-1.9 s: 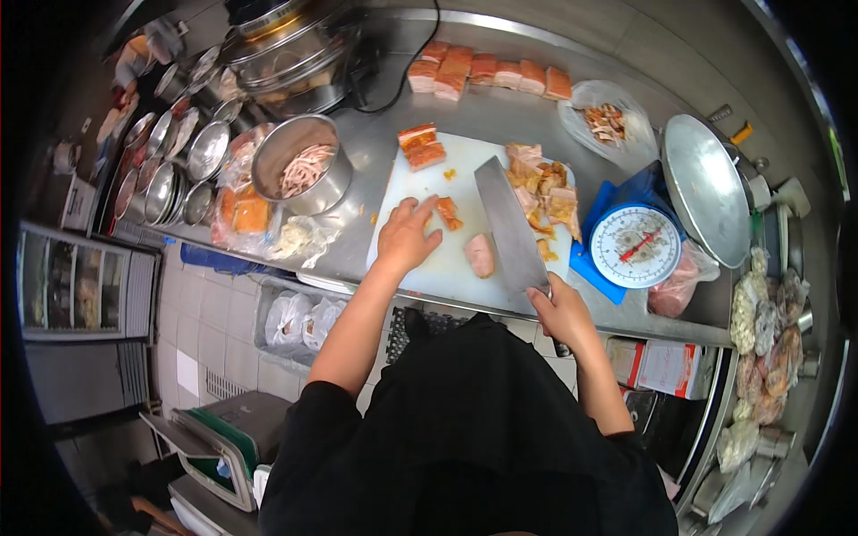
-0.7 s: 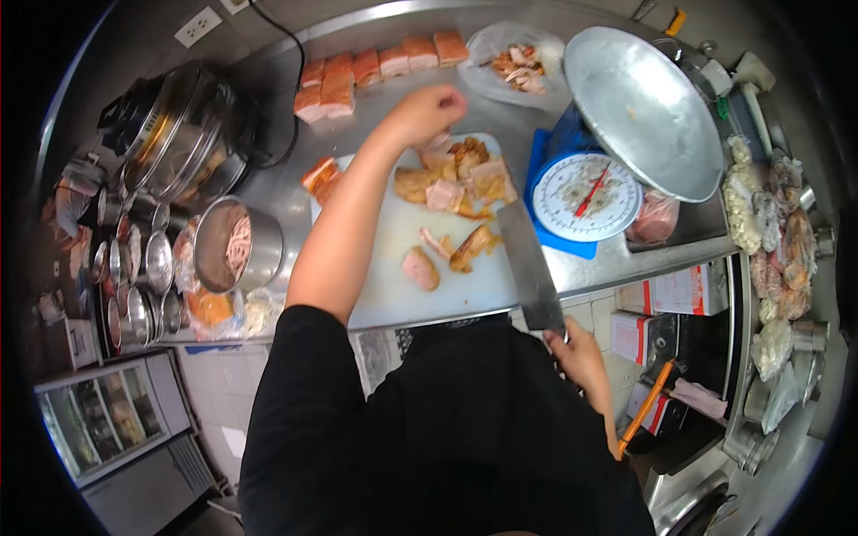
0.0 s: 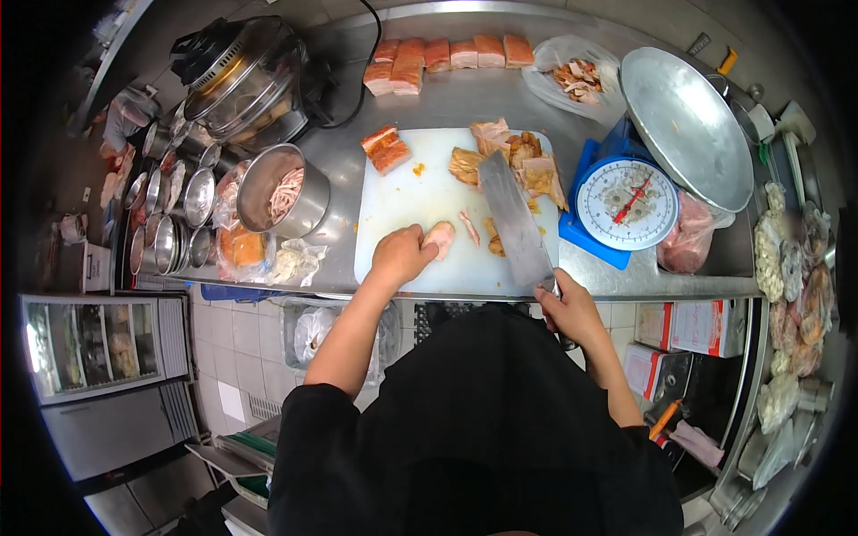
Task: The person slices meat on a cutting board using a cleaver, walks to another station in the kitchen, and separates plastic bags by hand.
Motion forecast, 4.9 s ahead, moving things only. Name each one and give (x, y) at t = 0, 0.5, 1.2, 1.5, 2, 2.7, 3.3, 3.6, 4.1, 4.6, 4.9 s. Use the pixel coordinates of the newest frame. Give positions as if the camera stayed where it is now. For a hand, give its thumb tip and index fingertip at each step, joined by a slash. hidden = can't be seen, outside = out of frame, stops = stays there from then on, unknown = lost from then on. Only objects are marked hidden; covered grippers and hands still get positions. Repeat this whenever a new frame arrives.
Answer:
steel cleaver: (516, 225) (480, 239) (422, 220) (440, 232) (419, 218) (444, 241) (414, 211) (421, 206) (483, 177) (518, 225) (493, 258)
pale pink pork chunk: (440, 240) (443, 247) (445, 248) (443, 249) (445, 248) (444, 251) (432, 255) (401, 248) (434, 234) (441, 250) (443, 246)
left hand: (431, 246)/(424, 241) (439, 257)/(434, 239) (441, 254)/(435, 239) (440, 253)/(433, 240) (440, 255)/(435, 242) (440, 255)/(435, 243) (428, 258)/(429, 248) (387, 237)/(385, 228) (412, 212)/(422, 213) (430, 263)/(439, 243) (427, 253)/(437, 243)
right hand: (536, 287)/(543, 288) (526, 293)/(533, 282) (477, 258)/(476, 250) (499, 272)/(503, 257) (469, 253)/(468, 242) (500, 274)/(501, 258) (461, 254)/(468, 245) (459, 254)/(457, 249) (507, 233)/(504, 227) (543, 285)/(544, 281) (529, 308)/(539, 300)

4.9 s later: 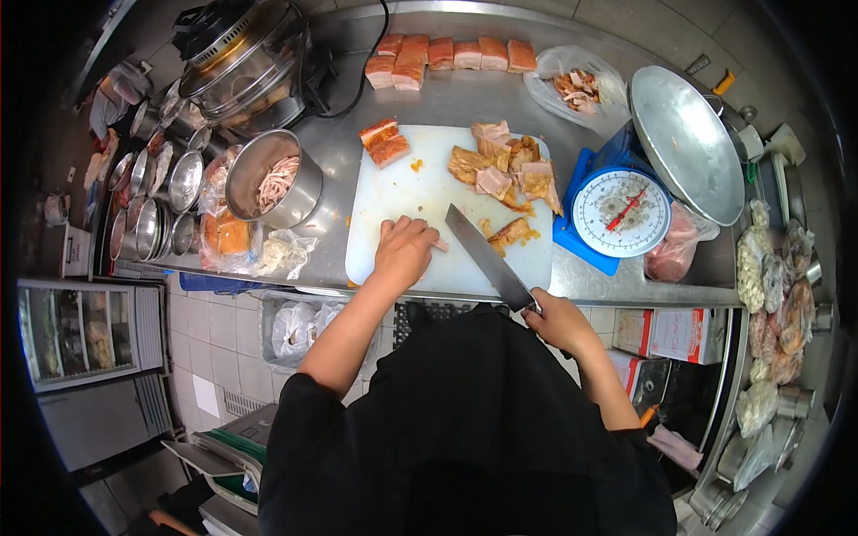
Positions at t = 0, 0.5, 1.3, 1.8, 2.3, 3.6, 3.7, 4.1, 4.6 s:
steel cleaver: (491, 259) (500, 258) (493, 241) (446, 209) (454, 218) (446, 217) (447, 224) (441, 200) (454, 218)
pale pink pork chunk: (438, 244) (446, 230) (454, 240) (465, 251) (464, 252) (455, 256) (458, 256) (457, 251) (417, 263)
left hand: (424, 250)/(435, 240) (430, 244)/(438, 236) (440, 236)/(448, 225) (453, 246)/(455, 240) (453, 247)/(454, 242) (448, 252)/(449, 247) (448, 251)/(449, 246) (444, 251)/(447, 246) (419, 275)/(406, 267)
right hand: (525, 309)/(534, 301) (533, 314)/(542, 304) (526, 300)/(535, 291) (487, 255)/(492, 243) (491, 263)/(498, 251) (483, 266)/(490, 256) (484, 271)/(491, 262) (472, 247)/(478, 242) (486, 265)/(490, 252)

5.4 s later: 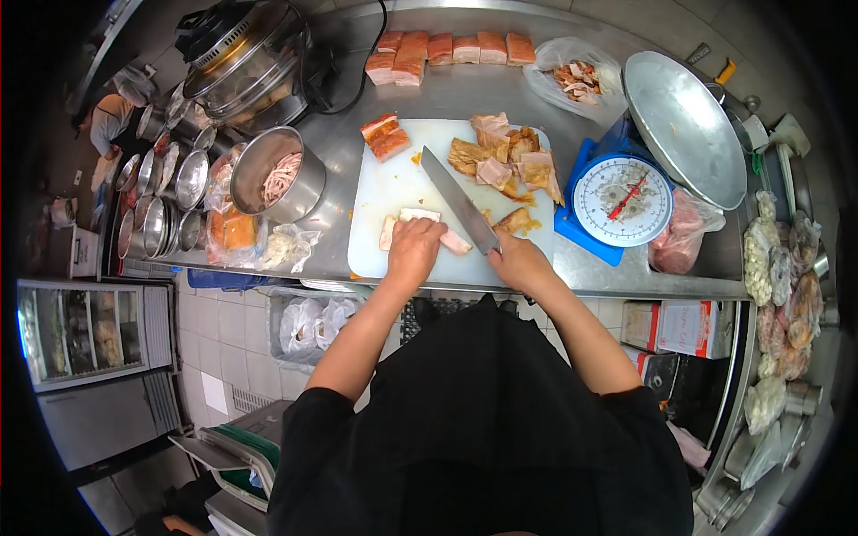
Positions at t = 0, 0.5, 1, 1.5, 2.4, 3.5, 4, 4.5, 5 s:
steel cleaver: (460, 202) (461, 200) (436, 200) (436, 196) (437, 206) (423, 193) (441, 195) (427, 210) (406, 201)
pale pink pork chunk: (452, 240) (454, 235) (459, 237) (459, 236) (452, 237) (447, 235) (416, 242) (433, 239) (434, 238)
left hand: (435, 238)/(446, 227) (415, 235)/(413, 226) (447, 229)/(448, 222) (446, 232)/(447, 224) (445, 233)/(445, 228) (440, 237)/(439, 233) (399, 251)/(404, 236) (423, 238)/(424, 228) (425, 237)/(424, 230)
right hand: (492, 250)/(499, 239) (492, 250)/(498, 240) (482, 244)/(484, 232) (479, 236)/(483, 223) (474, 253)/(479, 238) (460, 236)/(466, 228) (475, 240)/(478, 223) (475, 254)/(480, 243) (452, 233)/(460, 225)

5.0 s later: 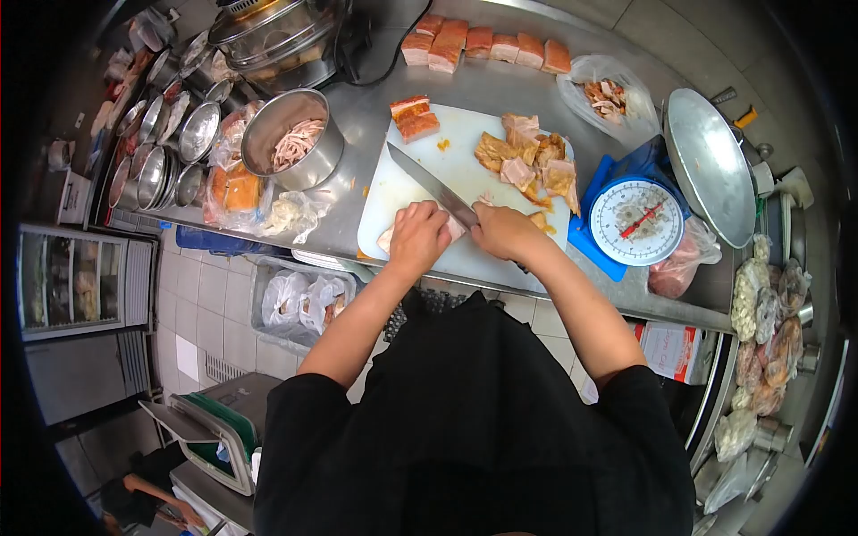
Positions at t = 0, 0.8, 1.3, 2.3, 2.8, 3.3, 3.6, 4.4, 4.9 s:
steel cleaver: (434, 186) (438, 196) (431, 202) (428, 194) (424, 199) (444, 193) (421, 192) (428, 198) (427, 204)
pale pink pork chunk: (454, 228) (451, 232) (447, 233) (441, 228) (395, 239) (448, 229) (448, 230) (445, 231) (442, 234)
left hand: (444, 226)/(445, 219) (445, 227)/(442, 221) (440, 227)/(438, 221) (435, 231)/(435, 226) (386, 248)/(382, 227) (433, 227)/(437, 217) (434, 225)/(435, 218) (434, 224)/(433, 220) (431, 231)/(431, 225)
right hand: (477, 226)/(484, 219) (473, 240)/(480, 236) (472, 249)/(478, 235) (467, 236)/(471, 225) (468, 242)/(471, 230) (489, 241)/(494, 227) (465, 232)/(469, 218) (471, 235)/(476, 225) (467, 248)/(473, 237)

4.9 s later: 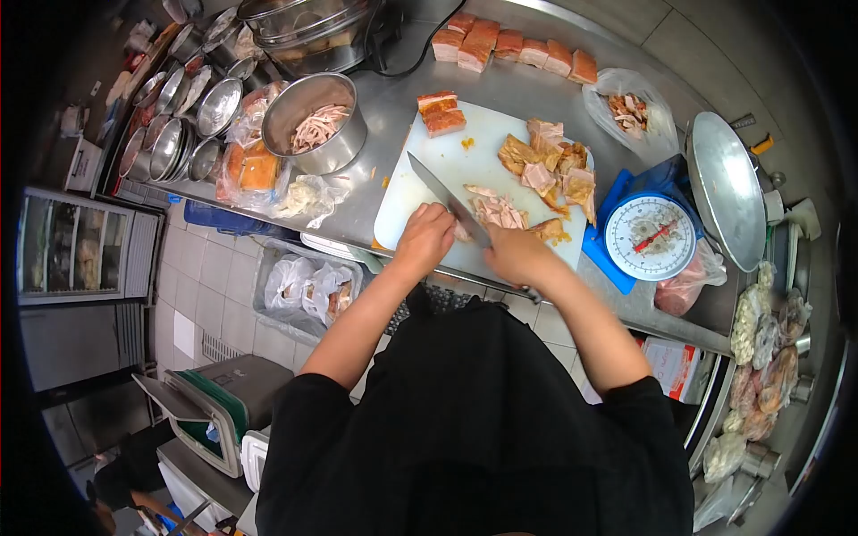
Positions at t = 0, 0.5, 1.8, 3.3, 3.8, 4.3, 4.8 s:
steel cleaver: (449, 200) (443, 190) (616, 212) (620, 259) (611, 246) (499, 213) (446, 200)
browned pork piece: (550, 230) (550, 230) (558, 232) (560, 234) (523, 182) (433, 218) (444, 225)
left hand: (450, 228)/(451, 222) (451, 227)/(450, 224) (524, 243)/(537, 232) (547, 240)/(547, 220) (516, 185)/(512, 174) (414, 216)/(412, 210) (429, 234)/(437, 220)
right hand: (486, 247)/(492, 237) (482, 235)/(486, 227) (612, 275)/(609, 267) (610, 319)/(607, 319) (601, 309)/(600, 310) (525, 278)/(535, 276) (485, 252)/(494, 245)

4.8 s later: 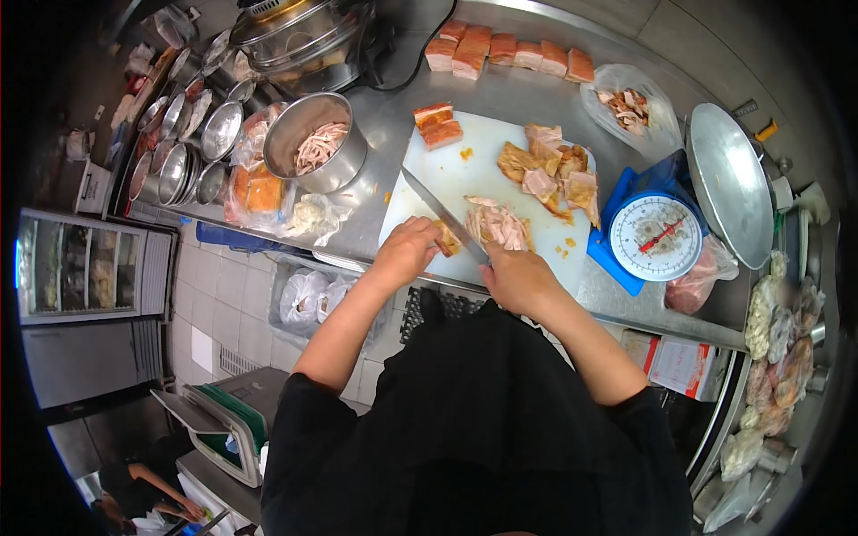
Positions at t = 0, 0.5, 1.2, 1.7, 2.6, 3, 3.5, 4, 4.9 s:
steel cleaver: (444, 214) (429, 211) (428, 209) (449, 195) (575, 257) (538, 256) (417, 193) (445, 170) (578, 285)
browned pork piece: (445, 239) (446, 241) (444, 240) (444, 237) (419, 207) stops
bunch of sliced pork strips: (499, 225) (499, 225) (499, 225) (499, 225) (501, 229) (510, 229) (379, 149) (321, 143) (321, 143)
left hand: (430, 248)/(438, 234) (433, 245)/(436, 234) (434, 245)/(437, 233) (436, 240)/(435, 230) (484, 209)/(478, 201) (529, 230)/(513, 199) (389, 133)/(374, 118) (299, 108)/(294, 113) (540, 188)/(546, 173)
right hand: (485, 265)/(494, 257) (469, 256)/(473, 250) (464, 251)/(472, 243) (478, 235)/(483, 232) (583, 309)/(583, 313) (542, 305)/(542, 306) (429, 224)/(437, 224) (472, 231)/(478, 233) (597, 347)/(598, 344)

